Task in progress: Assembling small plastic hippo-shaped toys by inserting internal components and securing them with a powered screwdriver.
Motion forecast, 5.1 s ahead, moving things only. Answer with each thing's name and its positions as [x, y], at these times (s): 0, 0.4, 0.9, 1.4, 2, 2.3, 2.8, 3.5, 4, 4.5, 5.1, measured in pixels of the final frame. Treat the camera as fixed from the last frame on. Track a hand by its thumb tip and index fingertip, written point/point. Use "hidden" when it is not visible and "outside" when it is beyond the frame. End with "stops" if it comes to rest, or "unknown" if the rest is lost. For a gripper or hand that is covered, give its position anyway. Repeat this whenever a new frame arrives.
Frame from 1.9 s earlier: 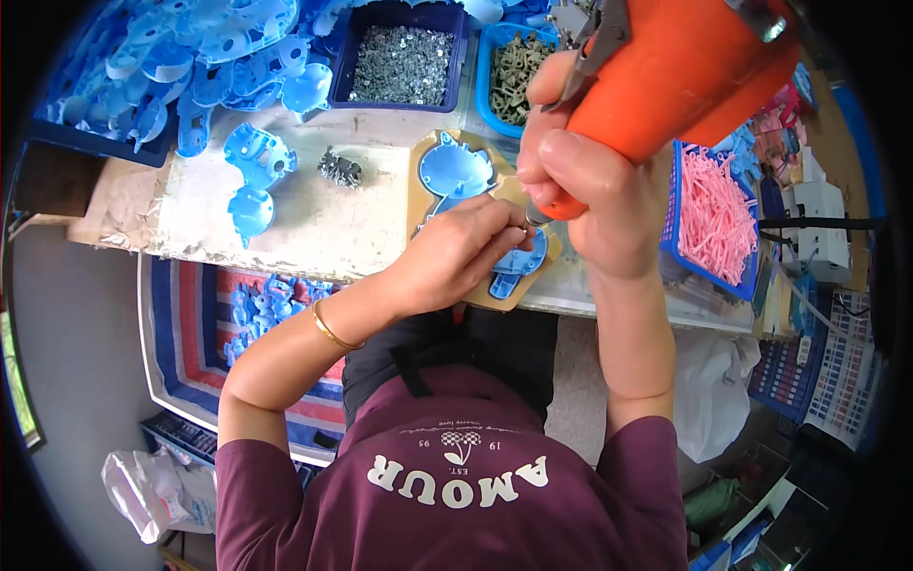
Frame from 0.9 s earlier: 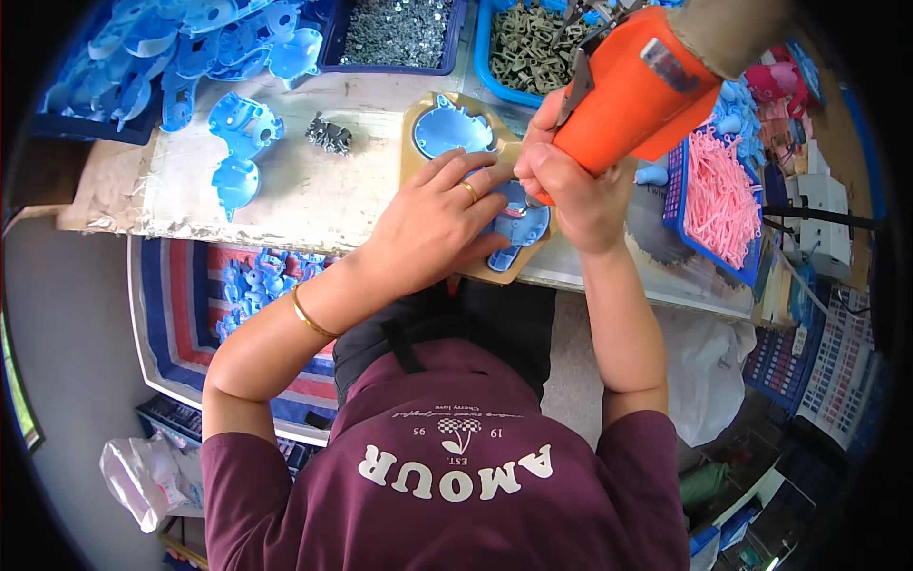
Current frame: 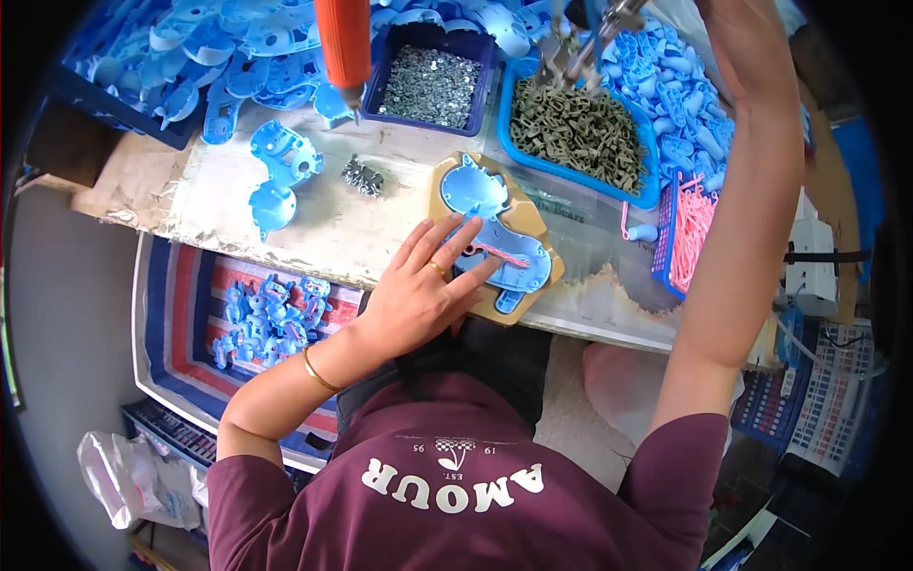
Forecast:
black and silver pneumatic screwdriver: hidden [660, 118] [667, 132] [682, 132] [666, 133] [600, 129] [596, 138] [642, 66] [542, 1] stops
blue hippo shell with pink lever: [494, 246] [495, 246] [497, 251] [505, 248] [488, 242] [495, 250] [500, 251] [479, 239] [292, 321] hidden hidden
small blue leg piece: hidden hidden hidden hidden hidden hidden hidden hidden hidden [580, 226] [489, 267]
left hand: [472, 292]/[491, 256] [516, 250]/[501, 217] [503, 248]/[493, 238] [509, 268]/[505, 260] [456, 297]/[477, 277] [470, 293]/[490, 257] [477, 294]/[492, 258] [465, 291]/[475, 273] [280, 357]/[280, 305] [531, 291]/[575, 242] [445, 295]/[474, 280]

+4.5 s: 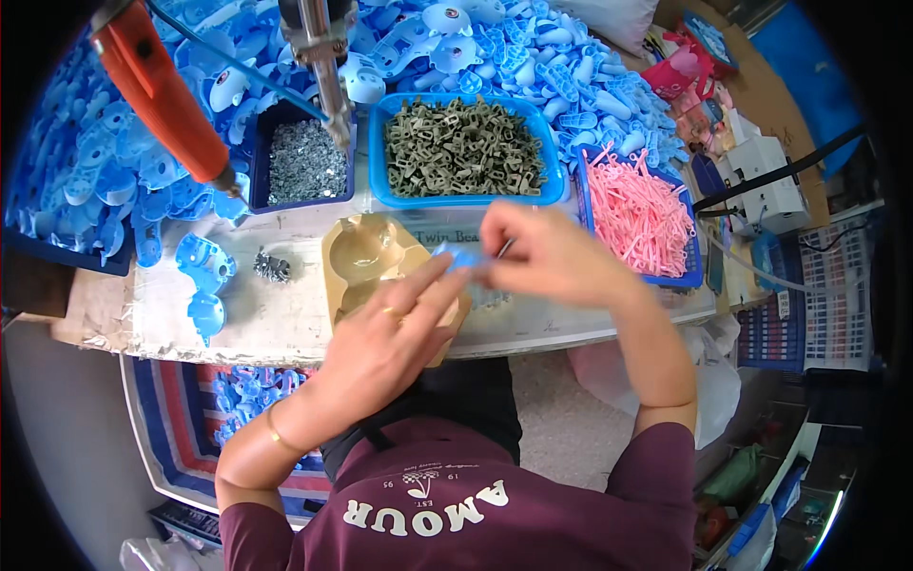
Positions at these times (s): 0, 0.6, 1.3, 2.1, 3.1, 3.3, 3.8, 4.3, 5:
blue hippo shell half: [205, 280] [205, 280] [205, 280] [205, 280] [198, 259] [201, 259] [360, 277] [389, 290] [404, 292]
small blue leg piece: [462, 258] [383, 328] [403, 332] [428, 332] [421, 342] stops
small blue leg piece: hidden hidden hidden [410, 300] [368, 340] stops
left hand: [440, 333]/[461, 277] [371, 355]/[386, 338] [410, 377]/[413, 343] [424, 384]/[439, 363] [238, 273]/[228, 262] [227, 291]/[220, 279] [357, 337]/[322, 258] [401, 341]/[373, 265] [424, 333]/[412, 266]
right hand: [483, 268]/[500, 248] [638, 130]/[646, 131] [589, 110]/[610, 111] [418, 274]/[427, 259] [374, 188]/[371, 178] [385, 213]/[379, 200] [425, 315]/[401, 295] [436, 350]/[416, 303] [447, 336]/[437, 279]

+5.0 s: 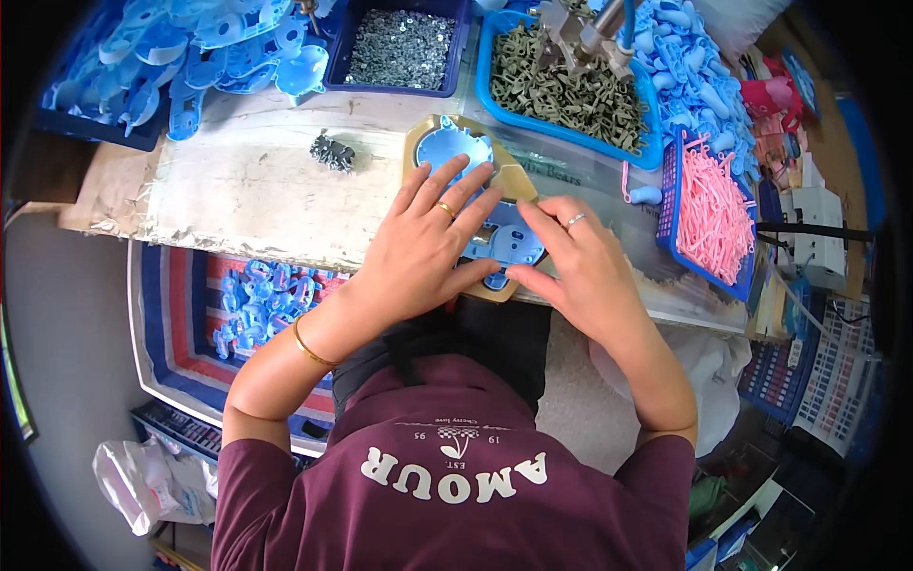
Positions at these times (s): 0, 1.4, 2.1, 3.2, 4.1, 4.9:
black and silver pneumatic screwdriver: [596, 31] outside outside stops
small olive plastic clip: hidden hidden hidden [491, 217] [476, 200] [476, 227]
pink lever with blue tail: hidden hidden hidden hidden [664, 223] [501, 253]
left hand: [491, 264]/[499, 188] [422, 200]/[429, 186] [392, 200]/[396, 188] [500, 234]/[504, 216] [487, 196]/[489, 205] [493, 225]/[486, 241]

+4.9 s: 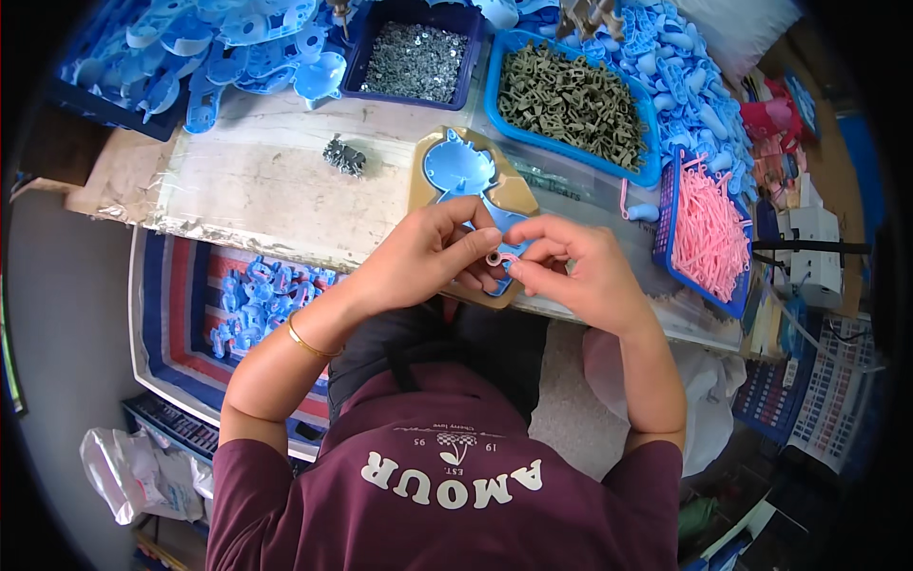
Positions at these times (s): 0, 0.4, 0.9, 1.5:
small olive plastic clip: [479, 233] [422, 153] [449, 214] [457, 227]
pink lever with blue tail: [502, 258] [478, 235] [460, 230] [493, 241]
left hand: [496, 231]/[488, 247] [415, 151]/[423, 150] [438, 230]/[441, 215] [451, 264]/[457, 238]
right hand: [514, 267]/[516, 245] [486, 243]/[491, 230] [470, 237]/[477, 231] [509, 250]/[514, 238]

